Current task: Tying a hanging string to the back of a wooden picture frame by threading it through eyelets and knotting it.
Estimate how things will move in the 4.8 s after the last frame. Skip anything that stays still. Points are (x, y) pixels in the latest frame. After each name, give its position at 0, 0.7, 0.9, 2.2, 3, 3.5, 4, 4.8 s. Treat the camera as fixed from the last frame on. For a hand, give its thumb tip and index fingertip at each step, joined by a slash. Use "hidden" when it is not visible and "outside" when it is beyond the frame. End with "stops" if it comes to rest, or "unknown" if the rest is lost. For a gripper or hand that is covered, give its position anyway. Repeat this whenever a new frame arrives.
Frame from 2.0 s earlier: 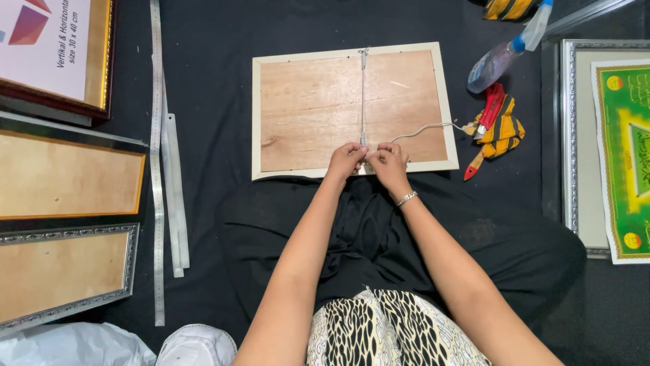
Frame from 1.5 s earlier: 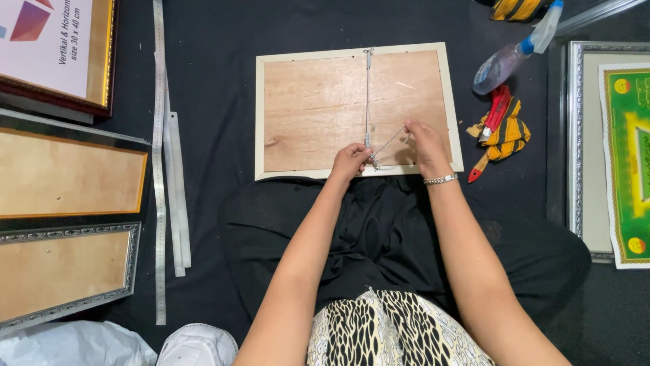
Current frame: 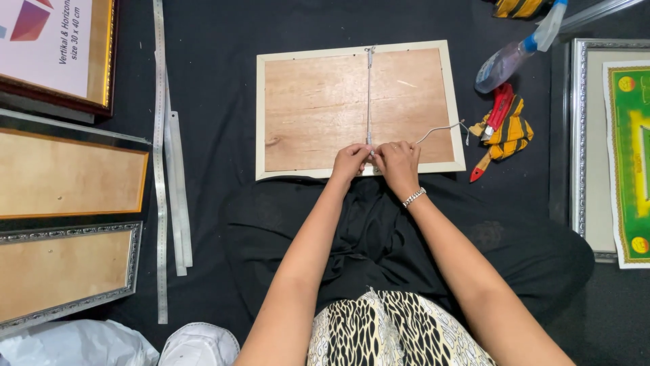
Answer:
right hand: (376, 155)/(379, 154) (375, 159)/(377, 157) (374, 160)/(375, 157) (375, 161)/(380, 159) (426, 113)/(425, 129) (377, 159)/(377, 152) (375, 156)/(378, 155) (374, 163)/(375, 159)

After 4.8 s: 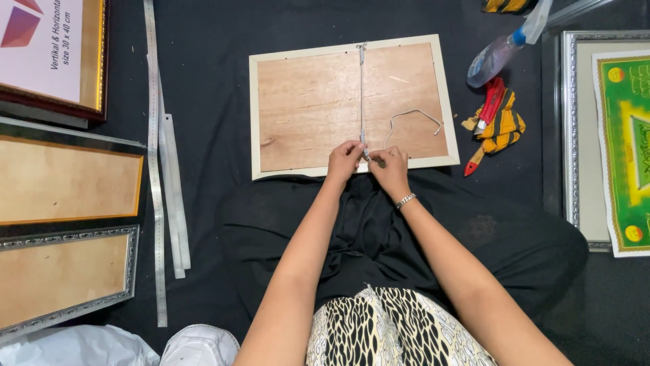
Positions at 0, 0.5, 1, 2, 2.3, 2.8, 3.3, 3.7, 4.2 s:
right hand: (369, 163)/(370, 158) (364, 166)/(370, 161) (368, 160)/(373, 159) (415, 127)/(409, 133) (427, 105)/(431, 108) (368, 163)/(370, 157) (369, 156)/(372, 156) (367, 158)/(369, 158) (368, 149)/(369, 150)

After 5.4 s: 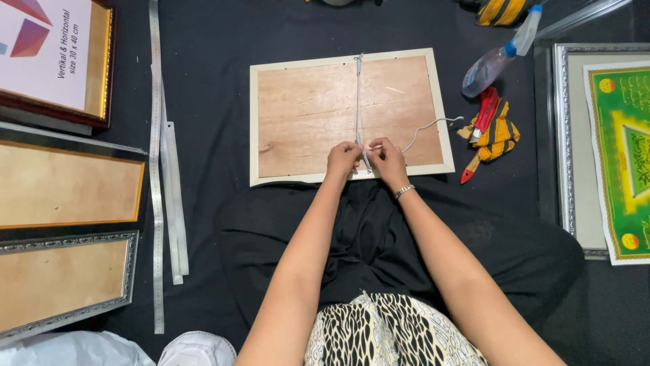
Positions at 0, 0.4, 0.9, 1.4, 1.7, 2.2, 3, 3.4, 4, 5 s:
right hand: (368, 154)/(370, 148) (365, 154)/(367, 153) (367, 157)/(367, 159) (361, 165)/(365, 161) (356, 166)/(364, 164) (360, 161)/(371, 164) (402, 127)/(400, 136) (403, 133)/(414, 115) (364, 158)/(369, 157) (365, 157)/(368, 159)

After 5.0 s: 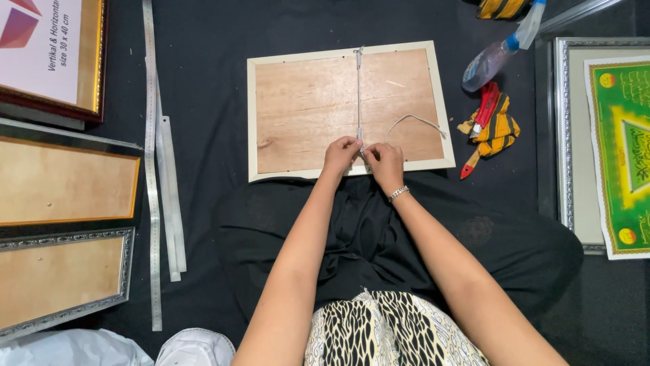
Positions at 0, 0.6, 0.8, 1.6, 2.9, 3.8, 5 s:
right hand: (364, 152)/(368, 154) (363, 155)/(363, 151) (363, 156)/(362, 151) (357, 159)/(364, 157) (388, 137)/(384, 141) (361, 159)/(360, 155) (362, 156)/(364, 156)

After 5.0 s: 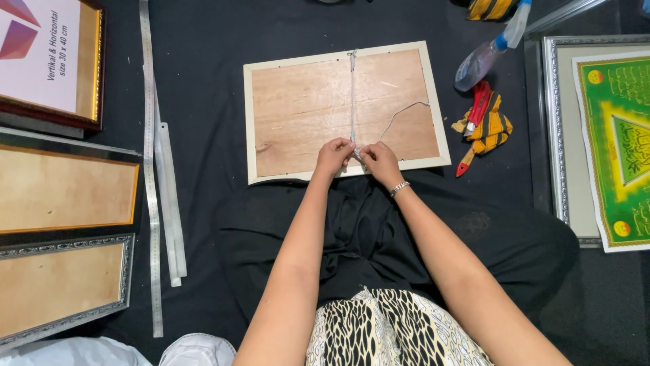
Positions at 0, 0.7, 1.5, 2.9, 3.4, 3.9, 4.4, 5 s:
right hand: (360, 156)/(362, 155) (356, 164)/(362, 160) (359, 166)/(364, 160) (355, 157)/(362, 162) (374, 133)/(375, 142) (374, 145)/(370, 134) (364, 156)/(365, 152) (367, 155)/(369, 150)

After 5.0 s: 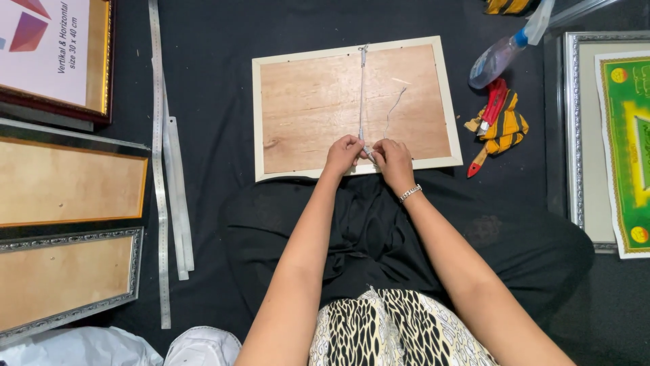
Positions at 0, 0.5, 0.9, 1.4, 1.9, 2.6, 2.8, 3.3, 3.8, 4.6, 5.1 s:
left hand: (362, 143)/(363, 145) (369, 148)/(366, 148) (365, 148)/(366, 149) (365, 147)/(366, 148) (363, 147)/(367, 153) (367, 150)/(366, 149) (368, 154)/(364, 149) (369, 149)/(365, 148) stops

